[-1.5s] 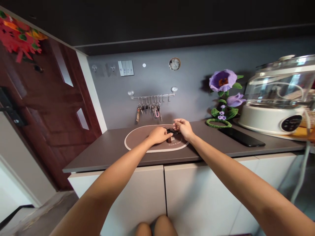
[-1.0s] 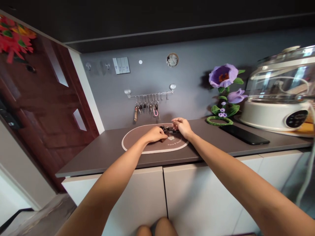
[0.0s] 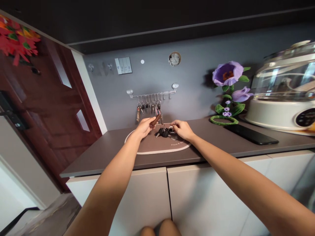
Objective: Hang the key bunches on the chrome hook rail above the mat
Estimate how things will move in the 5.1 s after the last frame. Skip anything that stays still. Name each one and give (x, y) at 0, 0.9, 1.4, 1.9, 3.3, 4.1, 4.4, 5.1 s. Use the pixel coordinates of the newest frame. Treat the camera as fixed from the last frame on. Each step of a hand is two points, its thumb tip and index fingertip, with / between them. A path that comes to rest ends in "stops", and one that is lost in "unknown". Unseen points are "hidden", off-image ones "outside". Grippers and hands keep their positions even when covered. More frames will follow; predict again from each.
key bunch with brown leather fob: (156, 121) (157, 117) (155, 118) (162, 122) (164, 108) (162, 107) stops
left hand: (156, 118)/(157, 119) (154, 114)/(158, 113) (152, 115)/(155, 114) (157, 123)/(159, 123) (155, 121)/(157, 123) (153, 121)/(155, 123) (153, 122)/(155, 123) (157, 124)/(159, 124)
right hand: (174, 126)/(170, 125) (166, 123)/(165, 125) (169, 119)/(167, 121) (175, 114)/(173, 116) (165, 96)/(166, 101) (164, 96)/(164, 99) (164, 97)/(164, 101) (166, 104)/(164, 104)

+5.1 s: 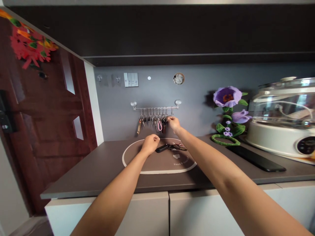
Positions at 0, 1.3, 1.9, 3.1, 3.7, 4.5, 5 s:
key bunch with black and green car fob: (163, 147) (163, 145) (158, 138) (154, 135) (156, 135) (165, 144) (163, 145)
left hand: (159, 139)/(160, 140) (162, 142)/(163, 143) (156, 132)/(155, 135) (152, 129)/(152, 131) (152, 130)/(154, 131) (165, 134)/(166, 132) (162, 135)/(163, 137)
right hand: (167, 119)/(166, 119) (171, 140)/(167, 139) (167, 139)/(164, 138) (163, 139)/(162, 140) (169, 131)/(168, 135) (169, 131)/(169, 135) (166, 133)/(165, 135)

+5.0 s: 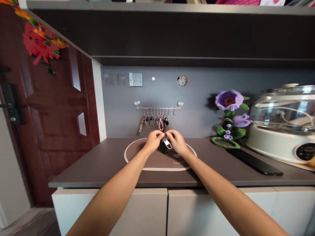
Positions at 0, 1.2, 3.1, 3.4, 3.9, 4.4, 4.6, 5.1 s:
key bunch with black and green car fob: (164, 144) (172, 127) (169, 125) stops
left hand: (164, 134)/(164, 136) (160, 132)/(162, 133) (162, 135)/(164, 137) (164, 137)/(165, 140) (165, 143)/(167, 145) stops
right hand: (168, 133)/(166, 135) (174, 117)/(175, 120) (173, 120)/(173, 119) (175, 133)/(175, 132) (177, 149)/(179, 149) (177, 146)/(178, 147) (178, 143)/(178, 145) (177, 139)/(177, 141)

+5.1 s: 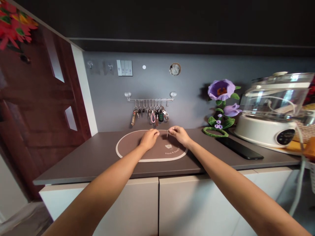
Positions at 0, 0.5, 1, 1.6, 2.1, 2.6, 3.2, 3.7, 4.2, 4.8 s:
key with small red tag: (168, 134) (167, 130) (169, 112) (169, 109) (169, 112) (166, 112) (166, 112) (166, 112) (164, 112) hidden
key bunch with long wooden charm: (133, 118) (133, 118) (133, 118) (133, 118) (133, 118) (133, 118) (133, 118) (134, 113) (142, 114) (144, 111)
left hand: (158, 133)/(159, 135) (157, 131)/(158, 133) (157, 131)/(157, 134) (156, 131)/(157, 133) (156, 132)/(157, 132) (159, 129)/(146, 112) (146, 143)/(135, 120) (141, 113)/(135, 109) (143, 105)/(145, 108) (142, 103)/(149, 104)
right hand: (169, 130)/(170, 132) (168, 124)/(169, 127) (170, 107)/(170, 109) (170, 105)/(169, 105) (170, 108)/(169, 108) (165, 121)/(174, 108) (163, 142)/(169, 122) (165, 111)/(170, 108) (165, 106)/(161, 109) (165, 105)/(160, 107)

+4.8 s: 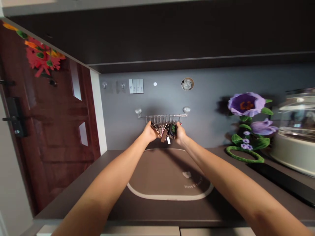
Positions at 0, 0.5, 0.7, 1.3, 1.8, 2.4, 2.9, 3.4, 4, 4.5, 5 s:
key bunch with brown leather fob: (164, 134) (163, 120) (160, 139) (169, 171) stops
key bunch with black and green car fob: (172, 130) (171, 116) (170, 133) (180, 163) stops
key bunch with pink loop: (160, 131) (166, 123) (163, 142) (149, 165) stops
key bunch with long wooden charm: (155, 128) (156, 119) (153, 137) (139, 168) stops
dark-headed key bunch: (157, 130) (159, 117) (156, 134) (160, 164) stops
left hand: (152, 120)/(160, 122) (154, 112)/(160, 109) (151, 127)/(155, 127) (149, 160)/(149, 154) (143, 140)/(135, 157) (134, 149)/(134, 171) (142, 138)/(140, 141) (144, 149)/(146, 149) (144, 155)/(145, 156) (143, 151)/(144, 153) (142, 146)/(144, 148)
right hand: (177, 122)/(171, 124) (176, 113)/(172, 112) (174, 127)/(169, 129) (180, 153)/(182, 154) (166, 144)/(169, 161) (171, 149)/(174, 171) (154, 139)/(153, 140) (149, 147)/(148, 148) (150, 151)/(148, 152) (149, 151)/(147, 152) (147, 152)/(146, 151)

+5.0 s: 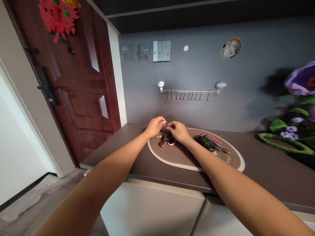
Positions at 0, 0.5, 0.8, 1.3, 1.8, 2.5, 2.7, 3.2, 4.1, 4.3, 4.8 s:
small silver key bunch: (165, 128) (166, 125) (167, 123) (169, 104) (167, 102) (168, 105) stops
left hand: (165, 122)/(166, 124) (165, 120)/(167, 122) (164, 117)/(167, 118) (160, 118)/(162, 121) (160, 119)/(162, 122) (160, 119)/(162, 122) (161, 119)/(163, 122) (164, 122)/(166, 121) (161, 137)/(160, 136) (159, 139)/(158, 137) (158, 133)/(156, 133)
right hand: (169, 128)/(167, 127) (168, 123)/(167, 124) (169, 120)/(170, 122) (172, 101)/(172, 103) (170, 98)/(170, 97) (170, 103)/(170, 102) (170, 104)/(170, 103) (170, 111)/(169, 108) (172, 129)/(168, 128) stops

